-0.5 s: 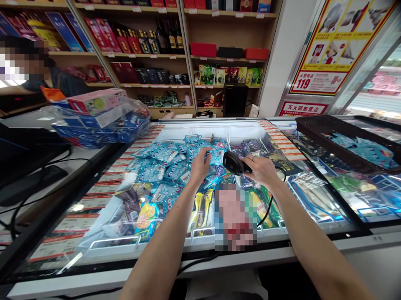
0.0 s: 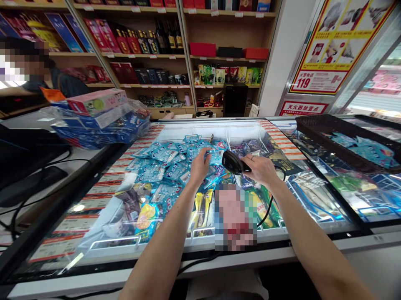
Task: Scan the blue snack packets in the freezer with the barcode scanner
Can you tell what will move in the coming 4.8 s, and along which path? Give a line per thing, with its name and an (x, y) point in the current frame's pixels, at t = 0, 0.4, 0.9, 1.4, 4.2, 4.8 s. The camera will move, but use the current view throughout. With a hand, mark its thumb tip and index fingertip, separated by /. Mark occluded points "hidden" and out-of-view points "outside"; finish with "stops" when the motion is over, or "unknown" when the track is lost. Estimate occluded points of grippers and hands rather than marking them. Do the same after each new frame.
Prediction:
black barcode scanner: (234, 163) (233, 164) (235, 161) (246, 156) (253, 152) (196, 143)
left hand: (211, 156)/(212, 151) (211, 156)/(211, 151) (211, 156)/(212, 150) (212, 158)/(214, 151) (249, 180)/(244, 182) (201, 163)/(198, 156)
right hand: (242, 169)/(242, 160) (242, 169)/(241, 160) (245, 168)/(243, 159) (253, 163)/(253, 154) (252, 167)/(256, 166) (231, 167)/(229, 160)

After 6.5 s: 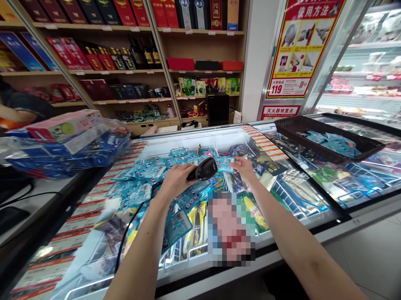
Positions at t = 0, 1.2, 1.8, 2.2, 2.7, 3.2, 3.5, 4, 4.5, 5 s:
black barcode scanner: (204, 170) (205, 176) (206, 175) (209, 175) (206, 174) (192, 167) (191, 167) (192, 167) (195, 171) (199, 173)
blue snack packet: (226, 164) (223, 165) (224, 166) (224, 166) (229, 159) (250, 156) stops
blue snack packet: hidden hidden hidden hidden hidden (213, 162) (213, 162) (218, 165) (226, 164) (226, 161)
left hand: (198, 180)/(198, 170) (194, 184)/(198, 175) (196, 184)/(199, 174) (199, 184)/(202, 175) (197, 183)/(200, 173) (185, 178)/(186, 169) (184, 178)/(184, 169) (185, 178)/(185, 169) (186, 181)/(188, 171) (189, 184)/(192, 174)
right hand: (231, 163)/(231, 160) (231, 162)/(228, 161) (232, 162)/(229, 160) (232, 162)/(229, 160) (240, 158)/(237, 155) (258, 157)/(262, 153) (231, 164)/(229, 155) (219, 172)/(222, 168) (227, 169)/(234, 161) (232, 164)/(233, 156)

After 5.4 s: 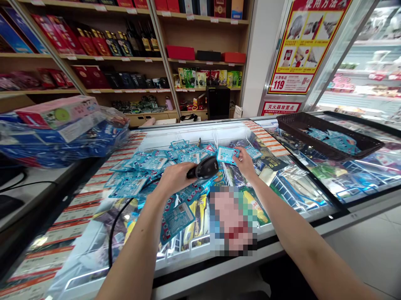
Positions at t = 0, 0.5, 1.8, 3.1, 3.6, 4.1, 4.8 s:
black barcode scanner: (205, 168) (207, 170) (208, 169) (203, 159) (200, 156) (190, 153) (192, 162)
blue snack packet: (227, 155) (228, 155) (228, 155) (246, 152) stops
left hand: (195, 177)/(198, 168) (198, 178)/(200, 170) (197, 178)/(200, 170) (196, 170)/(195, 161) (194, 168)/(192, 160) (186, 165)/(183, 156) (185, 173)/(185, 161)
right hand: (235, 157)/(235, 149) (235, 157)/(235, 149) (236, 156)/(235, 148) (247, 155)/(252, 150) (242, 156)/(246, 149) (213, 173)/(214, 170) (215, 170)/(218, 166)

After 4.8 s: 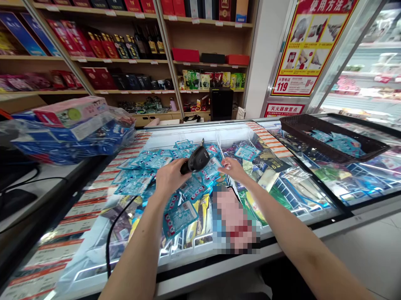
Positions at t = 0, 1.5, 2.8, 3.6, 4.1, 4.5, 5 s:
black barcode scanner: (197, 161) (209, 166) (202, 161) (191, 157) (188, 158) (185, 157) (190, 161)
blue snack packet: (213, 168) (224, 158) (248, 152) (246, 151) (249, 155) stops
blue snack packet: (194, 186) (194, 186) (194, 186) (194, 186) (194, 186) (194, 186) (202, 179)
left hand: (190, 171)/(189, 160) (200, 177)/(202, 167) (195, 172)/(194, 162) (186, 169)/(183, 160) (182, 169)/(179, 161) (180, 170)/(177, 160) (184, 172)/(183, 163)
right hand: (219, 169)/(222, 166) (230, 161)/(232, 160) (254, 156)/(259, 151) (244, 158)/(244, 152) (226, 167)/(225, 168) (199, 192)/(207, 184) (212, 179)/(214, 173)

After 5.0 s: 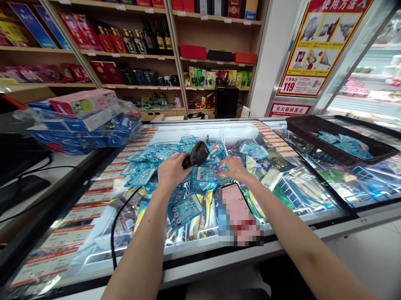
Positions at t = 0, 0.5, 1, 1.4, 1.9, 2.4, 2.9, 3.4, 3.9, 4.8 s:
black barcode scanner: (197, 155) (198, 156) (203, 156) (210, 162) (213, 165) (213, 164) (205, 158) (201, 155) (194, 151) (205, 156)
blue snack packet: (207, 174) (211, 170) (230, 155) (233, 153) (233, 152) (233, 152) (257, 151) (253, 151) (257, 150) (257, 150)
blue snack packet: hidden hidden hidden hidden hidden hidden (219, 151) (219, 151) (219, 151) (229, 149)
left hand: (191, 165)/(190, 157) (192, 166)/(191, 157) (196, 166)/(195, 156) (200, 171)/(203, 161) (207, 173)/(206, 165) (208, 173)/(206, 164) (198, 167)/(198, 158) (194, 165)/(193, 156) (190, 163)/(187, 154) (198, 165)/(198, 155)
right hand: (217, 174)/(219, 168) (221, 171)/(223, 166) (240, 154)/(241, 152) (243, 151)/(244, 149) (242, 151)/(244, 149) (242, 150)/(243, 149) (269, 150)/(266, 148) (253, 154)/(258, 148) (231, 152)/(229, 152) (237, 151)/(239, 150)

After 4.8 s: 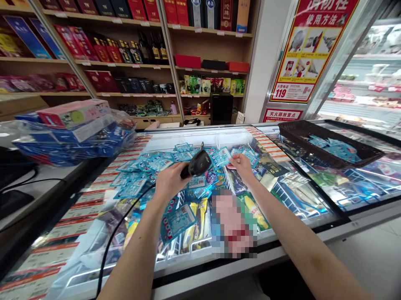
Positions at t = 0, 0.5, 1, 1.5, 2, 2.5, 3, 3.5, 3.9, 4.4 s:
black barcode scanner: (198, 165) (212, 163) (214, 167) (216, 169) (216, 167) (216, 167) (215, 167) (211, 165) (205, 162) (194, 165)
blue snack packet: (222, 157) (230, 155) (229, 157) (228, 158) (229, 158) (229, 158) (229, 158) (247, 157) (248, 157) (245, 154)
left hand: (190, 174)/(190, 164) (204, 174)/(205, 164) (205, 177)/(207, 167) (207, 178)/(208, 168) (208, 178)/(209, 168) (208, 178)/(208, 168) (207, 177)/(207, 167) (204, 176)/(203, 166) (199, 172)/(197, 163) (187, 175)/(186, 165)
right hand: (230, 159)/(233, 158) (236, 160)/(237, 159) (234, 161)/(235, 159) (234, 161)/(234, 159) (234, 161)/(234, 159) (234, 162)/(234, 159) (235, 161)/(234, 159) (258, 158)/(257, 154) (247, 162)/(251, 156) (240, 159)/(240, 153)

